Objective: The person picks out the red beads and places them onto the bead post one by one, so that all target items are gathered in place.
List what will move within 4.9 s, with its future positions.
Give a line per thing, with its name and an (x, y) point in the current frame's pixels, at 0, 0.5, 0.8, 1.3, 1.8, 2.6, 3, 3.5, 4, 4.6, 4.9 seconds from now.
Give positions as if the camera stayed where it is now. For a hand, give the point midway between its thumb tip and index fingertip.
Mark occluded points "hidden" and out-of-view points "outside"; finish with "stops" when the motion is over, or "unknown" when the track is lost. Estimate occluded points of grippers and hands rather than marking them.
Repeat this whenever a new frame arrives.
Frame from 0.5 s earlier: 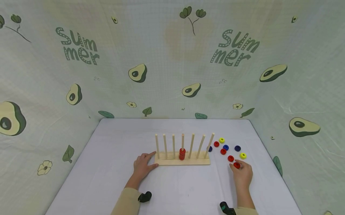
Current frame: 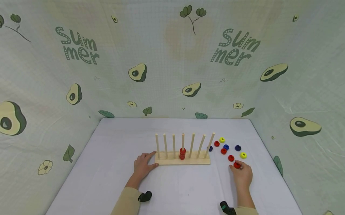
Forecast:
red ring-shaped bead: (237, 165) (237, 165) (237, 165) (237, 164) (236, 160) (230, 152) (225, 149) (214, 149) (203, 148) (195, 143) (191, 141)
right hand: (237, 166) (238, 167) (239, 167) (240, 166) (239, 160) (232, 151) (226, 149) (213, 149) (202, 149) (194, 144) (190, 142)

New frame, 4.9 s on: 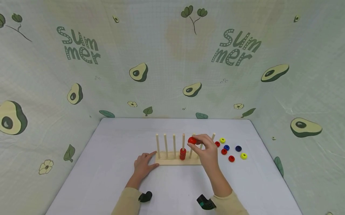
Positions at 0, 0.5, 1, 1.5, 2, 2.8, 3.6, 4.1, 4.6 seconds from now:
red ring-shaped bead: (192, 141) (189, 136) (186, 135) (184, 134) (184, 133) (184, 132) (183, 134) stops
right hand: (191, 142) (188, 138) (185, 136) (184, 135) (183, 135) (183, 133) (182, 135) stops

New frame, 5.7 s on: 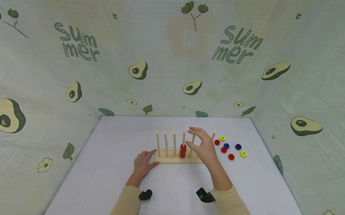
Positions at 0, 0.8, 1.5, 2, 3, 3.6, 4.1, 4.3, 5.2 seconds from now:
right hand: (188, 137) (208, 142) (221, 146) (226, 151) (233, 158) stops

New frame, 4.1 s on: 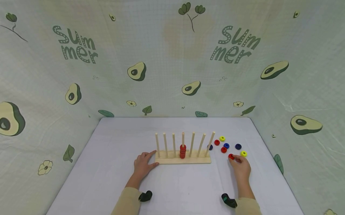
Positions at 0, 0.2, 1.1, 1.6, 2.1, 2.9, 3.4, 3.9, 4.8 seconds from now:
red ring-shaped bead: (231, 156) (231, 157) (230, 157) (226, 154) (223, 151) (215, 149) (212, 144) (204, 141) (190, 136)
right hand: (235, 160) (235, 160) (234, 159) (230, 156) (227, 152) (218, 150) (214, 146) (205, 142) (190, 137)

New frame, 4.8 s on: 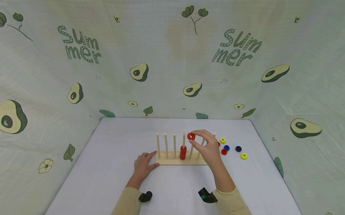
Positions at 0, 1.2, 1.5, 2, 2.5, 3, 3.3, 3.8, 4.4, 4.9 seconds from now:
red ring-shaped bead: (191, 136) (185, 134) stops
right hand: (192, 138) (185, 136) stops

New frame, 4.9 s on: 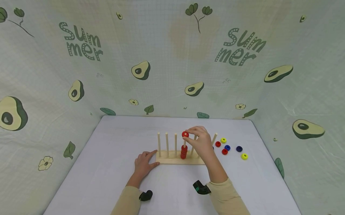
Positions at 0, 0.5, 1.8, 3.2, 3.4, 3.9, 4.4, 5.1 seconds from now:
red ring-shaped bead: (185, 134) (185, 135) (185, 145) stops
right hand: (185, 136) (186, 135) (196, 141) (225, 144) (226, 147) (228, 150) (228, 151) (227, 153)

